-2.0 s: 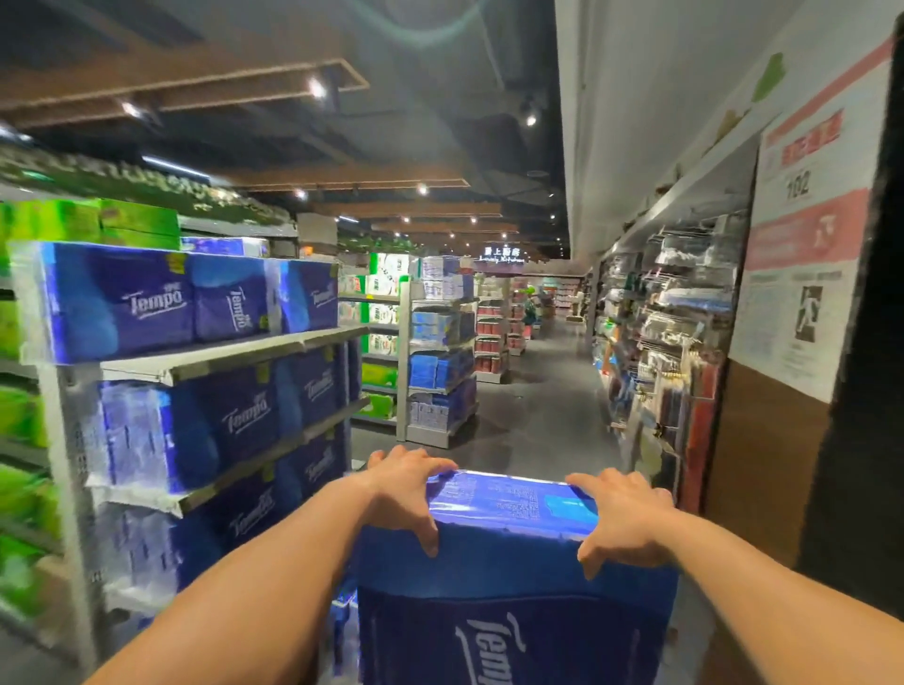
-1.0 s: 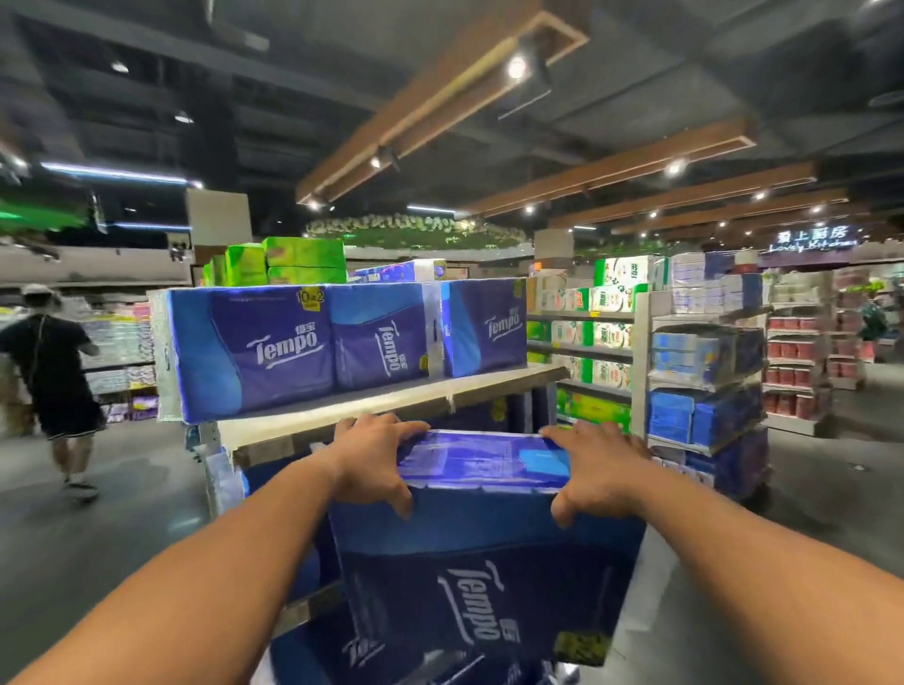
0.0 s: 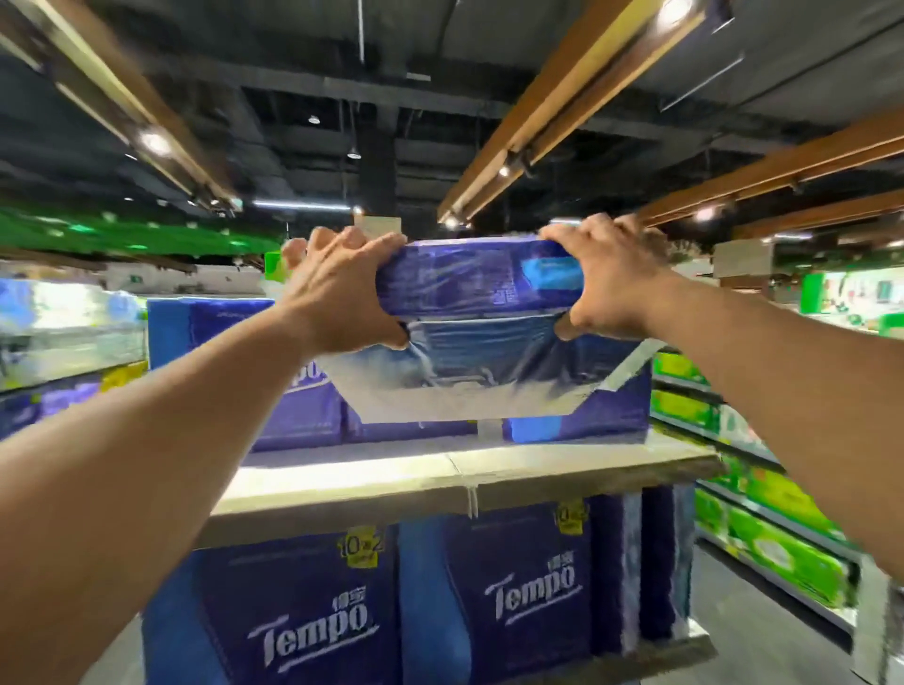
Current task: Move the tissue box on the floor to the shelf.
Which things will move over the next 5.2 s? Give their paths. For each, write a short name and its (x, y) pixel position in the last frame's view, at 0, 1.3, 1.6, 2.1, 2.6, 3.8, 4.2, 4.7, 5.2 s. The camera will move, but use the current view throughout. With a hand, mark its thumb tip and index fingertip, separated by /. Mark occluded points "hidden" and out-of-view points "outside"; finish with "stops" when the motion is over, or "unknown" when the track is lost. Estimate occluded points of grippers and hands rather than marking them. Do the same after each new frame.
blue Tempo tissue pack: (480, 332) (415, 375) (421, 374) (421, 374) (421, 374) hidden hidden hidden hidden
left hand: (413, 343)/(404, 243) (393, 347)/(370, 302) (388, 345)/(358, 274) (323, 428)/(262, 342) outside unknown
right hand: (553, 337)/(544, 235) (452, 331)/(455, 298) (448, 333)/(457, 291) (418, 393)/(422, 352) outside/(226, 589) unknown

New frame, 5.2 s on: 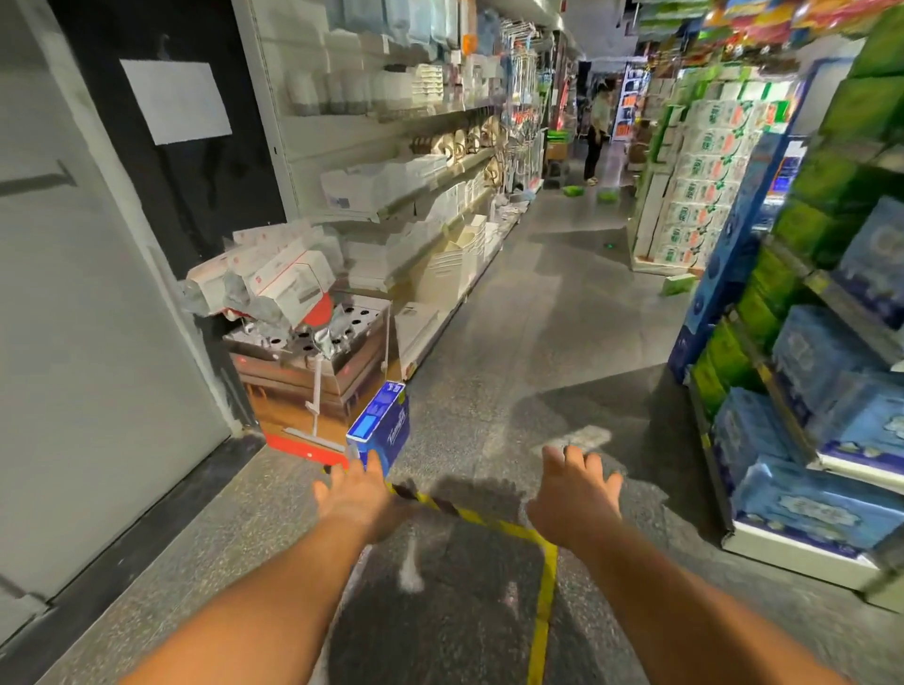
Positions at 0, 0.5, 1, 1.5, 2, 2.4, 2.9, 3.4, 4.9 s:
blue Tempo tissue pack: (380, 428) (380, 428) (380, 428) (380, 428) (380, 428) (380, 428) (377, 431) (381, 392) (445, 329)
left hand: (424, 493)/(373, 451) (466, 380)/(418, 363) (431, 342)/(395, 345) (407, 332)/(368, 339) (399, 376)/(361, 382) (388, 419)/(350, 417) (384, 425)/(352, 424) (391, 378)/(361, 380) (539, 298)/(542, 236)
right hand: (537, 500)/(545, 458) (548, 343)/(543, 314) (489, 306)/(479, 285) (432, 303)/(419, 285) (412, 359)/(392, 340) (399, 399)/(377, 382) (396, 406)/(375, 389) (402, 359)/(375, 345) (427, 265)/(350, 195)

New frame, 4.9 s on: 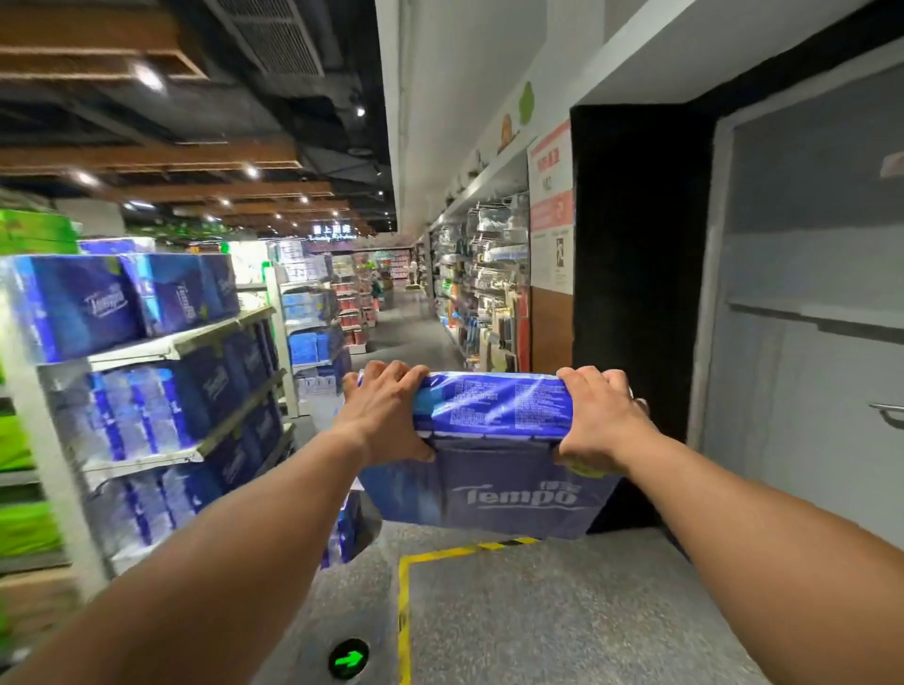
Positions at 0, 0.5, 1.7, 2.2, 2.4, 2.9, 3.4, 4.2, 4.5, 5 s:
blue Tempo tissue pack: (492, 452) (398, 372) (203, 268) (142, 296) (121, 298) (88, 314) (77, 316) stops
left hand: (435, 458)/(426, 378) (369, 378)/(346, 329) (207, 277)/(184, 243) (156, 286)/(126, 259) (143, 282)/(111, 259) (118, 277)/(62, 252) (122, 279)/(82, 240) (268, 322)/(238, 304) (317, 339)/(291, 329) (387, 367)/(365, 365)
right hand: (543, 452)/(560, 368) (436, 360)/(432, 313) (245, 271)/(239, 240) (184, 281)/(167, 252) (164, 276)/(146, 247) (123, 273)/(106, 255) (129, 274)/(119, 248) (274, 319)/(260, 309) (323, 336)/(309, 327) (389, 361)/(375, 358)

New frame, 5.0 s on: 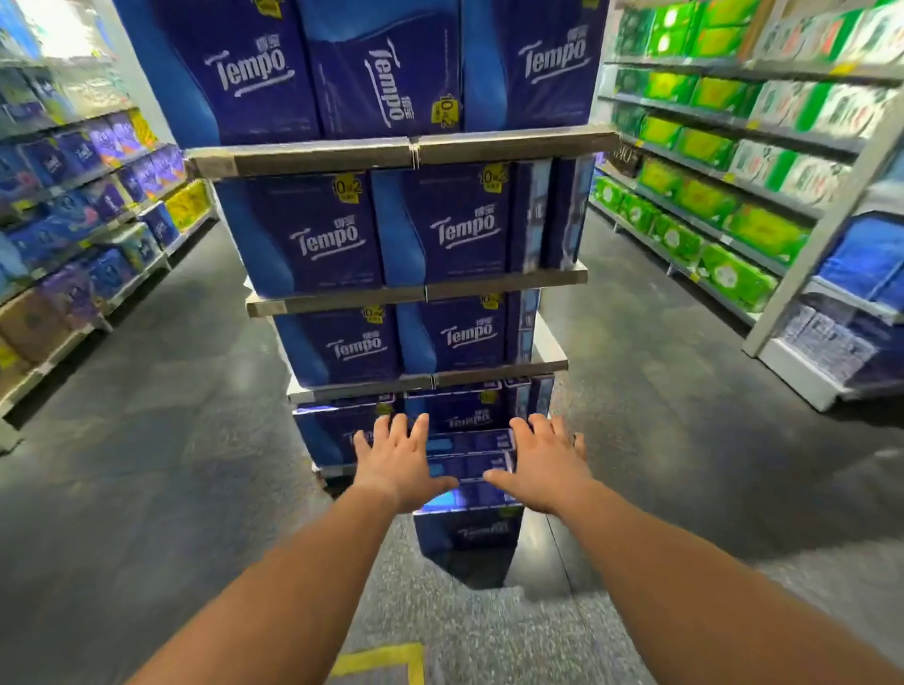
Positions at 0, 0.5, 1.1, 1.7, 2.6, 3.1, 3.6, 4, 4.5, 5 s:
blue Tempo tissue pack: (468, 517) (468, 517) (468, 517) (468, 517) (468, 517) (469, 513) (472, 401) (478, 220) (508, 24) (547, 30)
left hand: (457, 474)/(419, 409) (453, 657)/(415, 565) (436, 633)/(396, 555) (478, 506)/(444, 475) (456, 532)/(437, 493) (452, 523)/(440, 491) (451, 401)/(438, 366) (446, 218)/(432, 168) (467, 67)/outside (523, 30)/outside
right hand: (483, 469)/(513, 419) (498, 668)/(528, 589) (509, 631)/(540, 568) (525, 498)/(542, 468) (490, 534)/(496, 498) (488, 517)/(492, 483) (501, 399)/(504, 361) (520, 219)/(524, 167) (569, 44)/outside (585, 28)/outside

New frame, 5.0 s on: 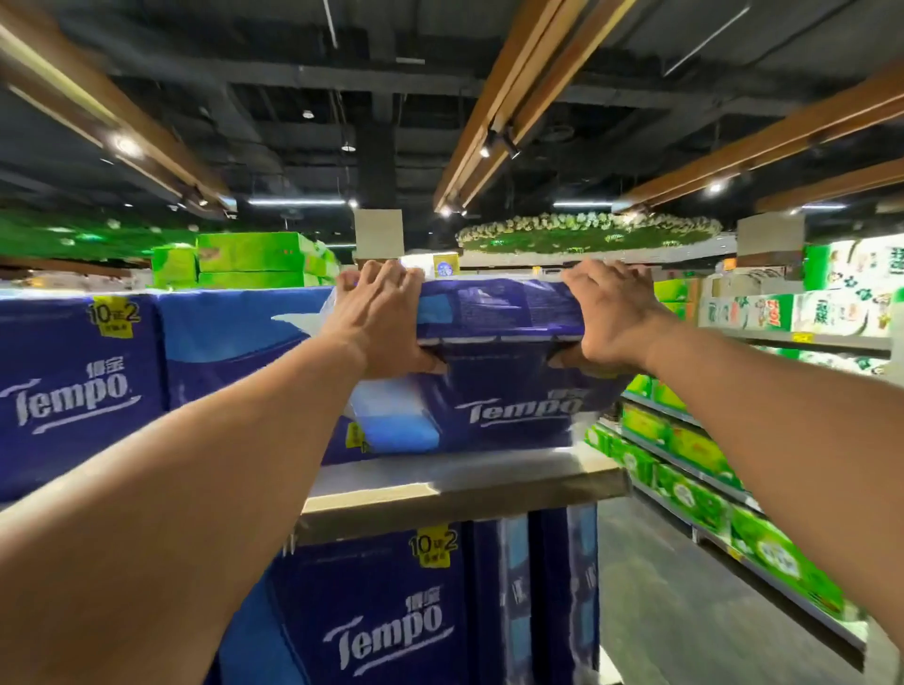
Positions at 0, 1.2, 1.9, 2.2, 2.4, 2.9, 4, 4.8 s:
blue Tempo tissue pack: (487, 364) (467, 356) stops
left hand: (448, 368)/(417, 287) (454, 341)/(425, 265) (327, 544)/(289, 420) outside/(237, 662) outside unknown
right hand: (546, 360)/(562, 276) (512, 320)/(518, 264) (416, 531)/(447, 441) outside outside unknown

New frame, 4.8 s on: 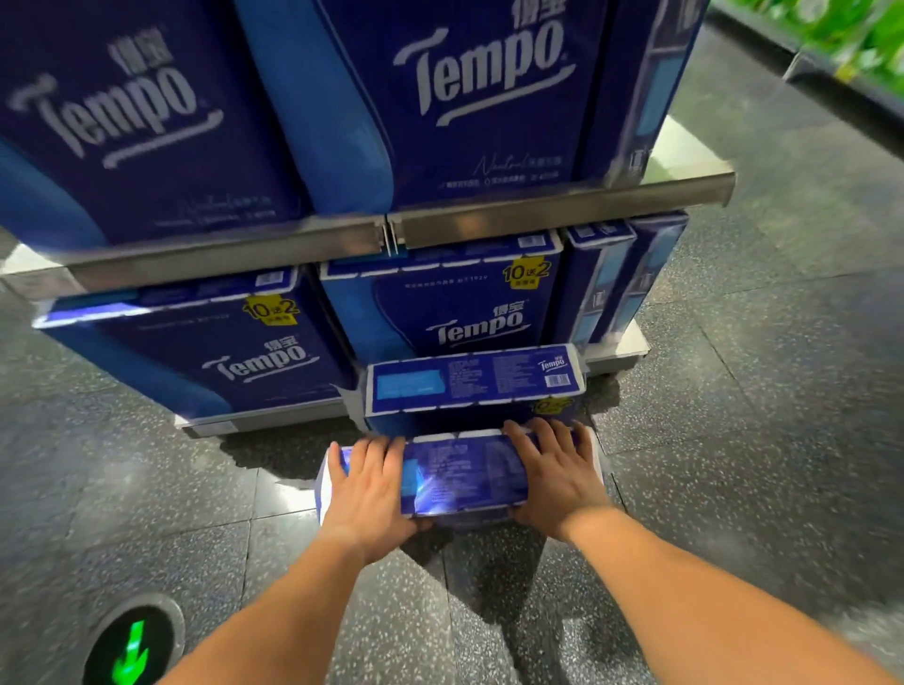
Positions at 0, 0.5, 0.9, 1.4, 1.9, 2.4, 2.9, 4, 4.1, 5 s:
blue Tempo tissue pack: (459, 477) (243, 417) hidden hidden hidden hidden hidden hidden hidden hidden
left hand: (436, 516)/(402, 438) (93, 641)/(120, 253) unknown
right hand: (501, 510)/(509, 420) (579, 569)/(609, 140) unknown

